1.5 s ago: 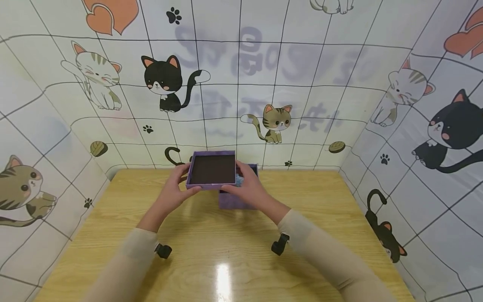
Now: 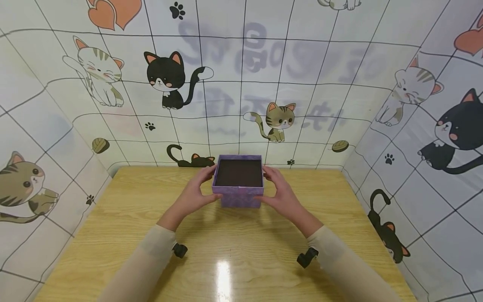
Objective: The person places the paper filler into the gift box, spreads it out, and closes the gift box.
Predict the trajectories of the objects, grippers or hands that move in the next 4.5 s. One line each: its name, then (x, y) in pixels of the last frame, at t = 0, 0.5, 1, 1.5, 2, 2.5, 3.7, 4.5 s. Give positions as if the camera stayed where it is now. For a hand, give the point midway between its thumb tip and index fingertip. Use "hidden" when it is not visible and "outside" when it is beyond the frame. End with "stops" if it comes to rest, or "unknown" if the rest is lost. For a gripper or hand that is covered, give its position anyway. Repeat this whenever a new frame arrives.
left hand: (222, 181) (221, 181) (220, 177) (223, 174) (225, 172) (223, 167) (227, 175) (228, 176)
right hand: (261, 182) (265, 182) (266, 178) (266, 175) (267, 172) (267, 168) (260, 174) (258, 175)

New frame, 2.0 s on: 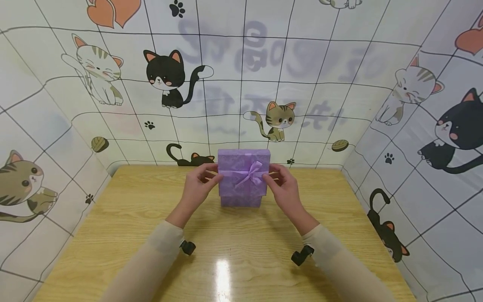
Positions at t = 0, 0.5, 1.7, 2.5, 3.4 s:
left hand: (224, 172) (223, 167) (227, 174) (228, 175) (228, 183)
right hand: (268, 171) (267, 167) (260, 174) (258, 174) (257, 181)

